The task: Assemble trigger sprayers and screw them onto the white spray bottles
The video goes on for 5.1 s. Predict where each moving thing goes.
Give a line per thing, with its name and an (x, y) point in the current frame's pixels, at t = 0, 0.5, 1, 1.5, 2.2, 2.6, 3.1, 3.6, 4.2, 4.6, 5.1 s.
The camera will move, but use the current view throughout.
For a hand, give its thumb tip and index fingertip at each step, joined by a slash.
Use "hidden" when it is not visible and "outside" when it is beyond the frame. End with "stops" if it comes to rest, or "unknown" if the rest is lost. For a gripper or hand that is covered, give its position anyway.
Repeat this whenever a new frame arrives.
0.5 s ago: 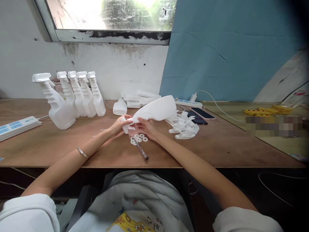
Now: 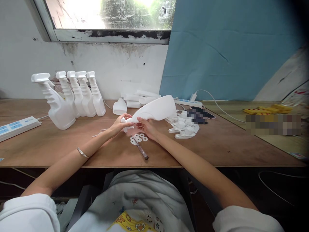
left hand: (134, 123)/(132, 118) (135, 123)/(132, 118) (132, 119)/(131, 119) (134, 124)/(130, 119) (129, 115)/(131, 120) (131, 118)/(134, 120) (135, 124)/(131, 119) (130, 115)/(133, 121) (132, 118)/(132, 120) (133, 119)/(130, 120) (136, 126)/(134, 119)

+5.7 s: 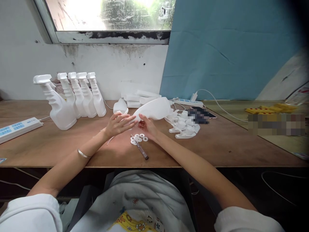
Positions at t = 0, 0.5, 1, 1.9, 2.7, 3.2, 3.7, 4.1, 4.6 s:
white spray bottle: (154, 109) (151, 110) (152, 111) (145, 111) (92, 100) (86, 108) (81, 113) (74, 111) (71, 112)
white trigger sprayer head: hidden hidden hidden (130, 113) (74, 74) (71, 77) (68, 79) (61, 79) (57, 80)
left hand: (133, 124)/(135, 122) (133, 126)/(135, 125) (130, 124)/(136, 123) (147, 118)/(141, 104) (89, 83)/(87, 80) unknown
right hand: (140, 114)/(140, 118) (139, 116)/(138, 120) (139, 116)/(139, 119) (143, 115)/(140, 120) (139, 118)/(135, 121) (136, 121)/(133, 123) stops

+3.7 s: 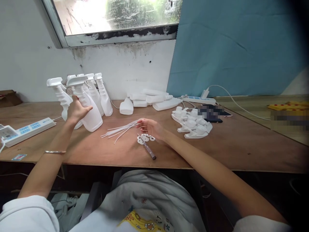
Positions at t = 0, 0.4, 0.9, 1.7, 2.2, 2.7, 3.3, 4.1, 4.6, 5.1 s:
white spray bottle: (90, 113) (83, 112) (80, 112) stops
white trigger sprayer head: (77, 81) (71, 81) (67, 82) stops
white trigger sprayer head: hidden hidden hidden hidden hidden (180, 109) (148, 120) (144, 124) stops
small white ring gasket: hidden hidden hidden hidden hidden hidden (141, 137) (141, 131) (141, 131) (142, 126)
left hand: (93, 108)/(81, 99) (84, 107)/(74, 99) (82, 106)/(69, 99) (92, 102)/(88, 94) (136, 140)/(137, 133) (141, 139)/(138, 137) (139, 139)/(137, 139) (143, 139)/(143, 135) (142, 139)/(140, 135) (143, 128)/(140, 126)
right hand: (143, 121)/(139, 123) (142, 121)/(138, 123) (142, 121)/(138, 124) (144, 120)/(144, 121) (168, 117)/(171, 110) (173, 116)/(172, 110) (152, 122)/(148, 119) (144, 128)/(141, 120) (144, 129)/(141, 122) (143, 130)/(141, 124)

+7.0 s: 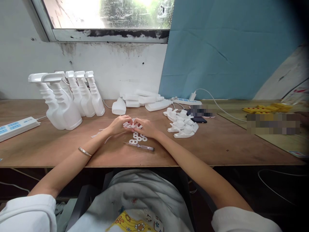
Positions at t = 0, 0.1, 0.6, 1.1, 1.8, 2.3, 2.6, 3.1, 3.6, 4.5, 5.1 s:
thin white dip tube: hidden hidden hidden hidden hidden hidden (116, 127) (113, 104) (115, 104) (113, 103) (123, 108)
left hand: (134, 131)/(132, 126) (134, 131)/(132, 126) (134, 130)/(132, 126) (135, 130)/(132, 125) (135, 129)/(134, 125) (126, 126)/(123, 125) (124, 122)/(123, 123) (114, 103)/(113, 100) (115, 106)/(116, 103) (114, 104)/(114, 102) (126, 114)/(125, 116)
right hand: (134, 129)/(134, 126) (134, 128)/(134, 126) (133, 128)/(135, 126) (133, 130)/(134, 121) stops

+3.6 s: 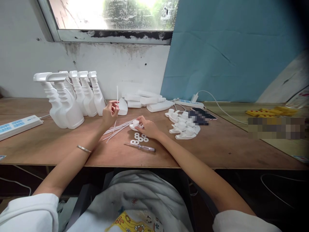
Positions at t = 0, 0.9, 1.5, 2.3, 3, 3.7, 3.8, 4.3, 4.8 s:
thin white dip tube: (117, 104) (115, 103) (125, 108) (115, 102) (115, 101) (124, 95) (125, 95) (132, 94) (128, 95)
left hand: (118, 106)/(118, 103) (117, 104)/(116, 102) (128, 115)/(127, 116) (130, 112)/(128, 113) (132, 115)/(130, 115) (137, 120)/(134, 117) stops

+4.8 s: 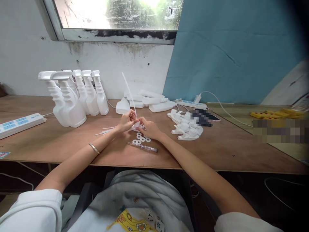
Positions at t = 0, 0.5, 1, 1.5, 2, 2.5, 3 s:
thin white dip tube: (131, 94) (135, 93) (140, 95) (134, 95) stops
left hand: (140, 120)/(135, 117) (140, 121)/(136, 118) (139, 122)/(136, 119) (141, 122)/(138, 117) (137, 123)/(136, 119) (135, 127)/(136, 120) (134, 122)/(135, 119)

